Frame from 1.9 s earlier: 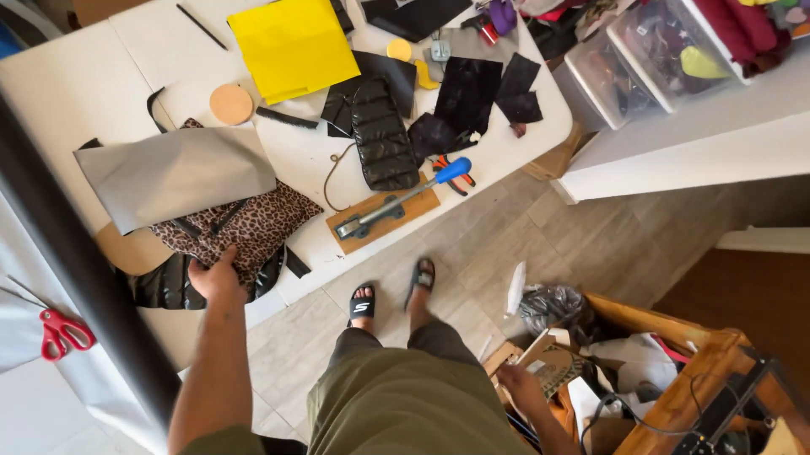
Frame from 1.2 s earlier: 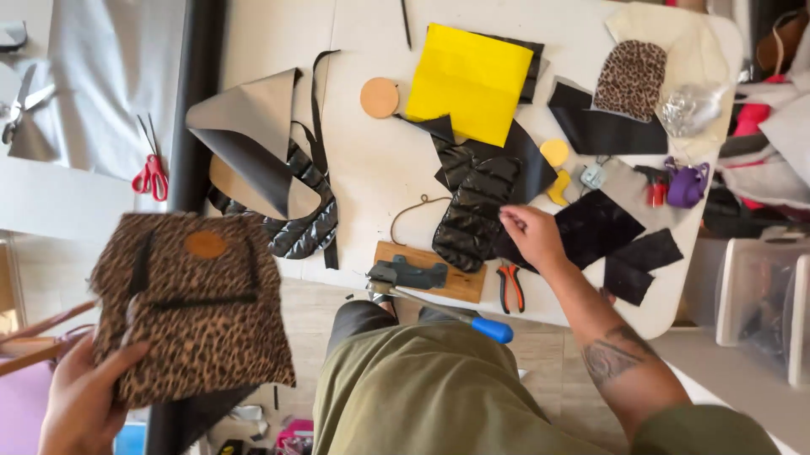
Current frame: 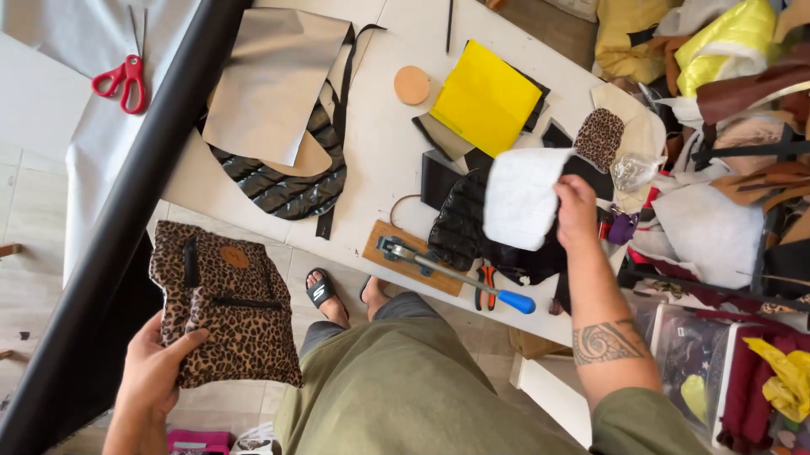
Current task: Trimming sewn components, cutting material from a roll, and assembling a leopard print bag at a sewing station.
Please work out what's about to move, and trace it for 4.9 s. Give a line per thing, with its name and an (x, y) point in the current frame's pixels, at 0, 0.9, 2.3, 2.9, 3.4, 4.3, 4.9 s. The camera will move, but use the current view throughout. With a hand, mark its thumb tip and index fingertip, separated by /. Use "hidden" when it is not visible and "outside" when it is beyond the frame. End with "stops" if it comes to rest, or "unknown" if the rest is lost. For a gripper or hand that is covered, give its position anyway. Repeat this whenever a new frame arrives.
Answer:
leopard print bag panel: (225, 307) (254, 317) (383, 383) outside (386, 449) (351, 357) (364, 363)
small rounded black quilted piece: (523, 196) (501, 216) (487, 212) stops
left hand: (205, 331)/(197, 313) (251, 345)/(239, 328) (427, 397)/(426, 395) (426, 451)/(427, 450) outside (332, 381)/(317, 402) (343, 394)/(337, 421)
right hand: (553, 186)/(553, 184) (503, 256)/(500, 257) (528, 326)/(527, 323) (388, 368)/(386, 368) (394, 376)/(394, 375) (516, 346)/(511, 342) (487, 298)/(483, 295)

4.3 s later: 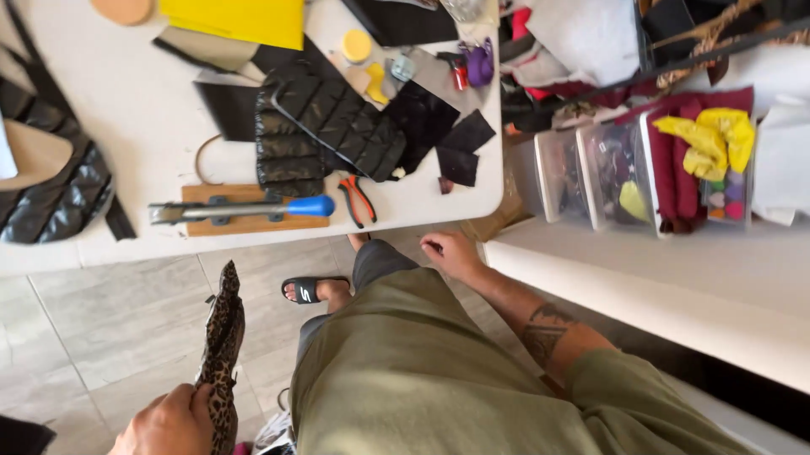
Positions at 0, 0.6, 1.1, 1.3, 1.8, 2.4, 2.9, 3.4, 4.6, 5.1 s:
leopard print bag panel: (223, 354) (233, 363) (128, 393) (90, 436) (59, 406) (49, 370) outside outside hidden hidden
large black quilted panel: (53, 190) (53, 190) (53, 190) (53, 190) outside outside (109, 68) (121, 170) stops
left hand: (206, 390)/(199, 419) (181, 410)/(193, 439) outside outside outside outside outside outside unknown
right hand: (423, 248)/(418, 246) (371, 214)/(368, 213) (155, 318)/(140, 311) (84, 286)/(65, 259) outside outside outside (58, 332)/(38, 299) (279, 19)/(276, 8) outside

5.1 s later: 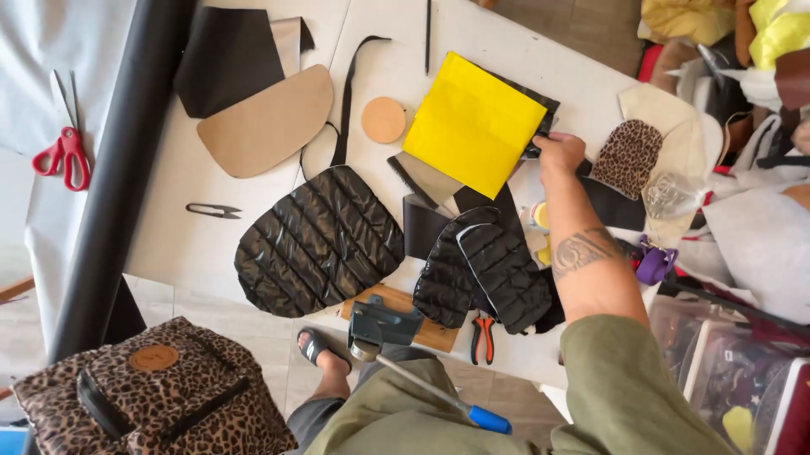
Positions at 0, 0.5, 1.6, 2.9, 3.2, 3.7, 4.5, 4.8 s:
leopard print bag panel: hidden (177, 408) outside outside outside outside outside outside
rectangular black quilted piece: (542, 116) (616, 146) outside outside outside outside outside outside
right hand: (535, 135)/(551, 135) (629, 147)/(641, 143) outside outside outside outside outside outside

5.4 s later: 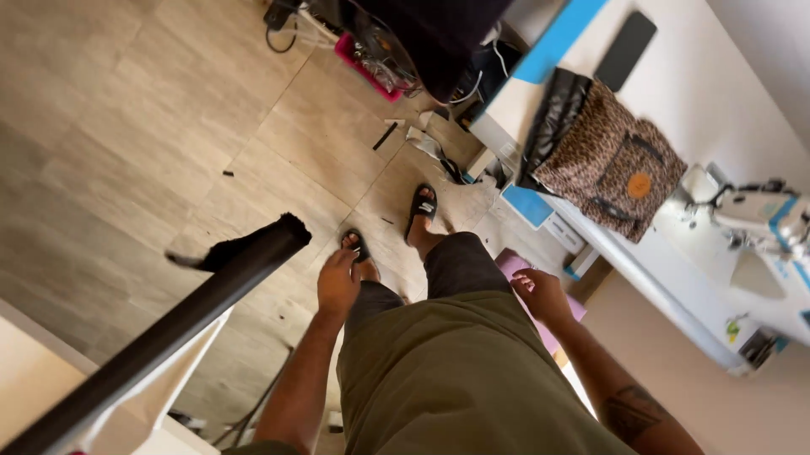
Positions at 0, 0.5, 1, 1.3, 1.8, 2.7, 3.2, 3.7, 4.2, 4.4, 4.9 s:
wide black fabric offcut with silver back: hidden hidden (489, 77) (489, 77) (489, 77) (485, 78) (473, 142) (372, 193) (358, 212) (360, 215) (351, 231)
silver and black scrap strip: (433, 149) (433, 149) (433, 149) (433, 149) (433, 149) (433, 149) (433, 149) (424, 149) (441, 172) (464, 185) (538, 206)
left hand: (355, 263)/(356, 254) (388, 291)/(370, 287) (394, 243)/(380, 228) (411, 200)/(407, 183) (403, 209)/(401, 201) (374, 207)/(373, 199) (406, 217)/(401, 205) (371, 232)/(364, 206) (359, 239)/(362, 216) (364, 241)/(369, 216) (361, 255)/(366, 233)
right hand: (514, 281)/(514, 276) (433, 190)/(444, 195) (432, 167)/(439, 164) (455, 157)/(458, 153) (486, 139)/(491, 132) (489, 129)/(505, 104) (458, 162)/(457, 160) (439, 176)/(441, 148) (456, 197)/(458, 201) (486, 210)/(491, 214) (536, 245)/(546, 239)

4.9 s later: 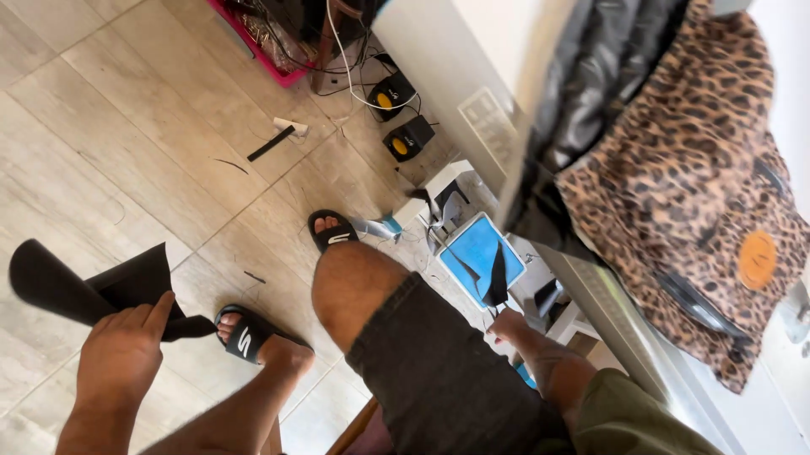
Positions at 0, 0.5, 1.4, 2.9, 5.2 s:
wide black fabric offcut with silver back: (108, 288) (96, 370) outside outside (477, 338)
silver and black scrap strip: (487, 276) (318, 168) outside outside hidden
left hand: (142, 343)/(165, 295) (212, 409)/(219, 405) outside outside outside
right hand: (486, 336)/(500, 328) (333, 200)/(341, 194) outside outside (492, 366)/(491, 346)

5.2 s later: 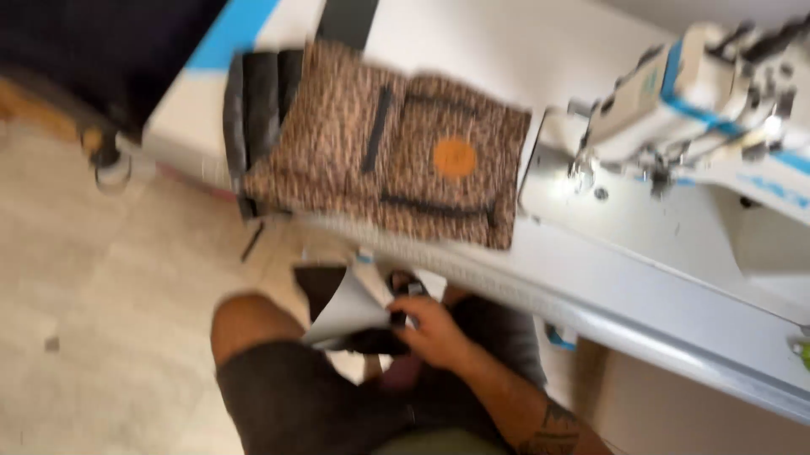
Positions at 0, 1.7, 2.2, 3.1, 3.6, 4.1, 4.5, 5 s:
leopard print bag panel: (392, 149) (392, 149) (392, 149) (392, 149) (392, 149) (392, 149) (427, 168) (456, 197)
wide black fabric offcut with silver back: (348, 310) hidden hidden (529, 404) (501, 377) (442, 367) (373, 358) (346, 357)

